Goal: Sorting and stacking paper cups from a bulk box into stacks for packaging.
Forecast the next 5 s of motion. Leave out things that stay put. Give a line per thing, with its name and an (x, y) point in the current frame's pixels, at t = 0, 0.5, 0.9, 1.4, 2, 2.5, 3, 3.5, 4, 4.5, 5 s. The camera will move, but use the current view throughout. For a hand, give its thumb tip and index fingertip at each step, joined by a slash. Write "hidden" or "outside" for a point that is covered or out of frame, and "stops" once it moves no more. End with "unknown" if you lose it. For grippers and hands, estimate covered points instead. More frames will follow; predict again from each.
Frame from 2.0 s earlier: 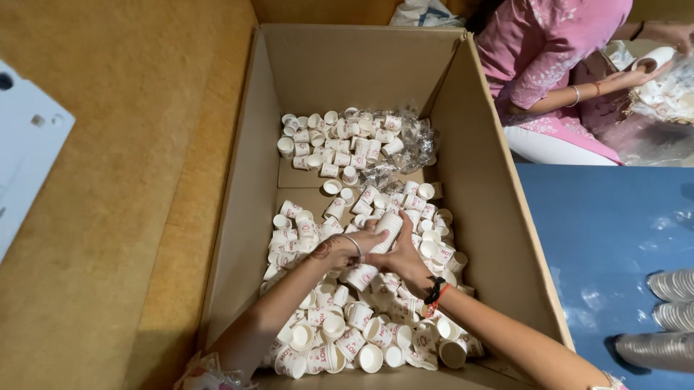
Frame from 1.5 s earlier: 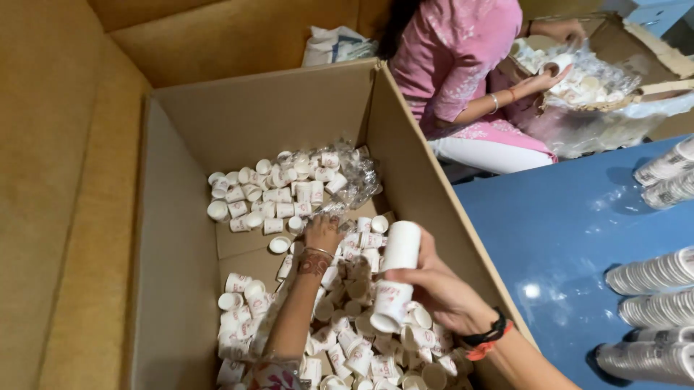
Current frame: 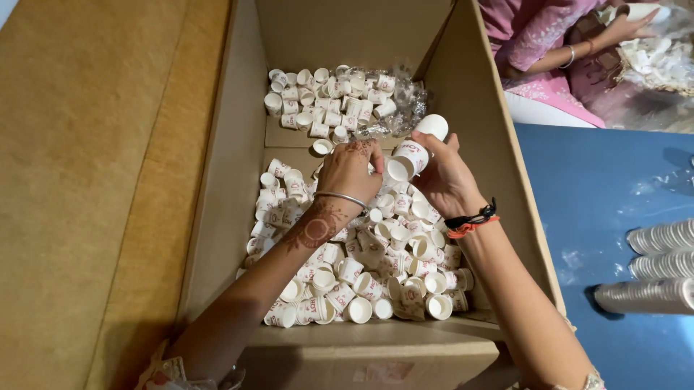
stack of white paper cups: (418, 148) (430, 143) (435, 142) (404, 154) (389, 166) (374, 180) (374, 181) (380, 179) (388, 197) (379, 210) (396, 208)
clear printed plastic sleeve: (374, 197) (380, 214) (391, 213) (388, 214) (372, 219) (356, 204) (369, 192) (382, 176) (388, 197) (379, 213) (397, 213)
left hand: (379, 174)/(376, 171) (381, 191)/(378, 181) (387, 192)/(386, 167) (390, 193)/(392, 170) (382, 199)/(377, 168) (378, 199)/(388, 167) (386, 192)/(396, 169) (386, 161)/(377, 152) (426, 185)/(411, 143) (415, 178)/(399, 161) (398, 166)/(392, 164)
right hand: (416, 134)/(432, 129) (417, 144)/(478, 112) (407, 151)/(493, 108) (420, 144)/(431, 134) (406, 158)/(415, 167) (386, 208)/(379, 184) (364, 216)/(368, 199) (396, 182)/(390, 168) (433, 154)/(438, 149) (421, 167)/(420, 150) (410, 163)/(401, 155)

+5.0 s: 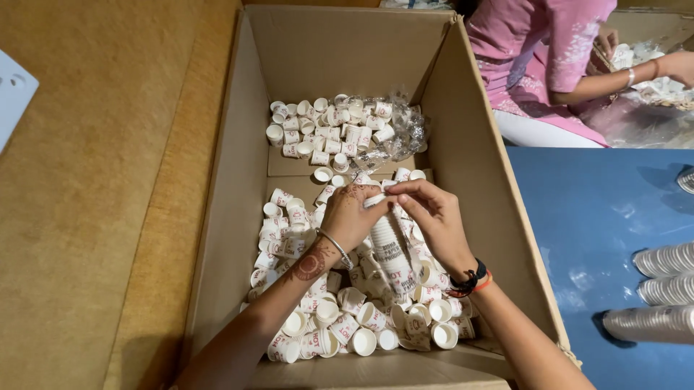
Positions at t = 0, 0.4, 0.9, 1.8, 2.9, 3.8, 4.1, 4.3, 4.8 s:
stack of white paper cups: (388, 245) (358, 204) (381, 196) (670, 352) (641, 336) stops
clear printed plastic sleeve: (389, 249) (362, 208) (384, 197) (670, 352) (641, 336) stops
bunch of crumpled clear plastic sleeves: (403, 133) (403, 133) (403, 133) (403, 133) (403, 133) (393, 124) (397, 141) (393, 173) (410, 190)
left hand: (390, 201)/(385, 199) (348, 167)/(331, 169) (338, 168)/(347, 178) (387, 192)/(396, 193) (333, 157)/(337, 174) (333, 185)/(325, 177) (335, 191)/(326, 181) (334, 199)/(330, 188) (355, 212)/(351, 192)
right hand: (400, 200)/(391, 192) (381, 220)/(383, 179) (380, 220)/(423, 165) (623, 338)/(661, 342) (469, 190)/(482, 177) (393, 155)/(398, 113) (390, 174)/(385, 154) (398, 196)/(399, 193) (400, 209)/(392, 208)

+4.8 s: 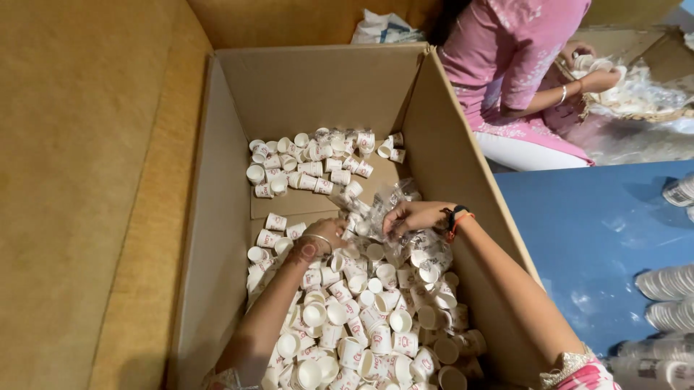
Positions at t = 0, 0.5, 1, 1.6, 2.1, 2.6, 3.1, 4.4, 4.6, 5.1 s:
clear printed plastic sleeve: (360, 222) (365, 238) (330, 224) (350, 259) (363, 269) (345, 258) (350, 247) (352, 235) stops
bunch of crumpled clear plastic sleeves: (403, 222) (403, 243) (385, 195) stops
left hand: (350, 246)/(345, 224) (347, 230)/(352, 224) (323, 226)/(302, 217) (342, 264)/(323, 248) (354, 263)/(350, 249) (333, 239)/(333, 225) (337, 223)/(334, 208) (338, 225)/(338, 212) (338, 227)/(340, 213) (341, 230)/(341, 216)
right hand: (395, 243)/(387, 241) (394, 271)/(371, 241) (427, 265)/(412, 258) (390, 277)/(379, 275) (373, 258)/(368, 241) (419, 293)/(420, 293) (439, 307)/(441, 305) (388, 213)/(390, 214) (402, 225)/(404, 225) (407, 228)/(407, 225)

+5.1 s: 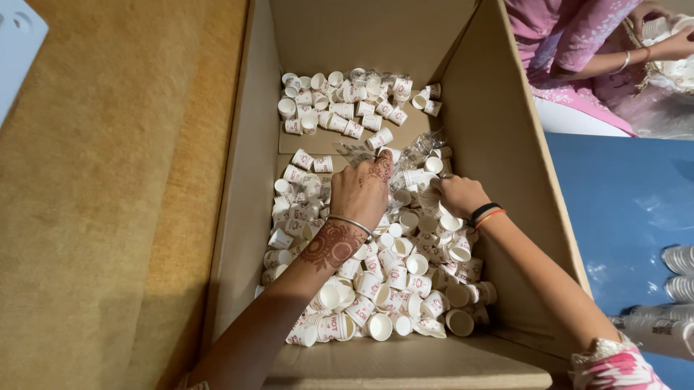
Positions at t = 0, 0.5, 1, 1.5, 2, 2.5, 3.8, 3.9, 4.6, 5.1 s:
stack of white paper cups: (432, 198) (392, 231) (395, 236) (407, 230) (419, 222) (431, 217) (401, 242) (400, 242) (399, 228) (387, 256)
right hand: (440, 191)/(438, 189) (402, 233)/(400, 229) (405, 241)/(407, 242) (421, 231)/(427, 234) (429, 225)/(427, 226) (439, 222)/(430, 206) (409, 266)/(405, 224) (410, 263)/(403, 223) (397, 241)/(409, 205) (401, 272)/(396, 243)

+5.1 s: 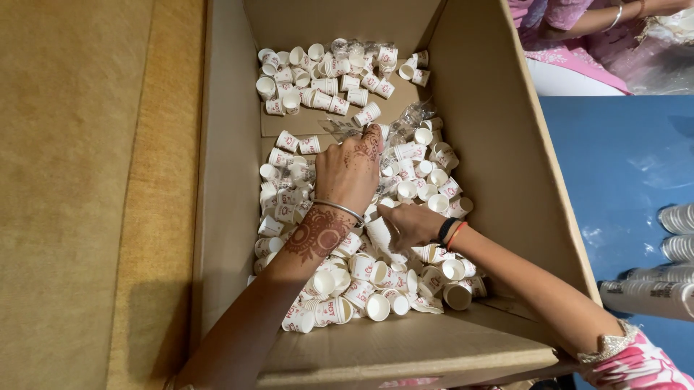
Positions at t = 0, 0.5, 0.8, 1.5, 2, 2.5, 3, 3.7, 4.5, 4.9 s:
stack of white paper cups: (381, 235) (383, 227) (375, 229) (386, 214) (408, 156) (416, 164) (449, 142) (448, 141) (395, 164) (385, 182)
clear printed plastic sleeve: (385, 173) (386, 173) (386, 174) (378, 182) (365, 186) (383, 217) (380, 194) (377, 160) (360, 204) (367, 208)
left hand: (375, 153)/(376, 144) (376, 154)/(376, 143) (377, 155)/(377, 143) (366, 153)/(370, 143) (357, 160)/(362, 158) (389, 170)/(383, 171) (368, 177)/(377, 177) (359, 160)/(368, 138) (384, 204)/(380, 160) (387, 202)/(395, 160)
right hand: (396, 251)/(388, 222) (394, 233)/(384, 218) (390, 253)/(368, 218) (391, 231)/(387, 186) (425, 174)/(427, 134) (412, 185)/(433, 124) (443, 154)/(479, 108) (438, 156)/(481, 110) (423, 170)/(430, 153) (401, 203)/(399, 193)

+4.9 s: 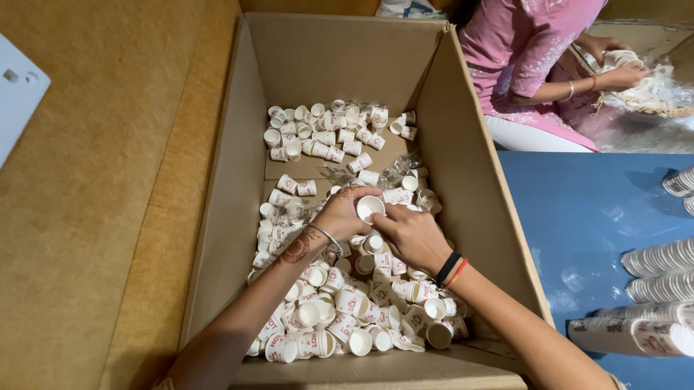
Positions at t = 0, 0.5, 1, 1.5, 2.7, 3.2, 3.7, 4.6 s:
stack of white paper cups: (369, 212) (369, 217) (382, 228) (372, 227) (358, 237) (420, 283) outside outside
clear printed plastic sleeve: (354, 234) (366, 224) (382, 228) (372, 227) (358, 237) (420, 283) outside outside
left hand: (371, 230)/(380, 194) (376, 234)/(386, 205) (386, 199)/(370, 179) (397, 222)/(385, 189) (357, 199)/(354, 198) (403, 235)/(395, 249) (367, 284)/(363, 264) (309, 225)/(308, 215)
right hand: (381, 229)/(379, 220) (372, 245)/(380, 231) (398, 206)/(389, 187) (418, 202)/(405, 203) (404, 240)/(377, 196) (421, 293)/(444, 256) outside (430, 240)/(432, 203)

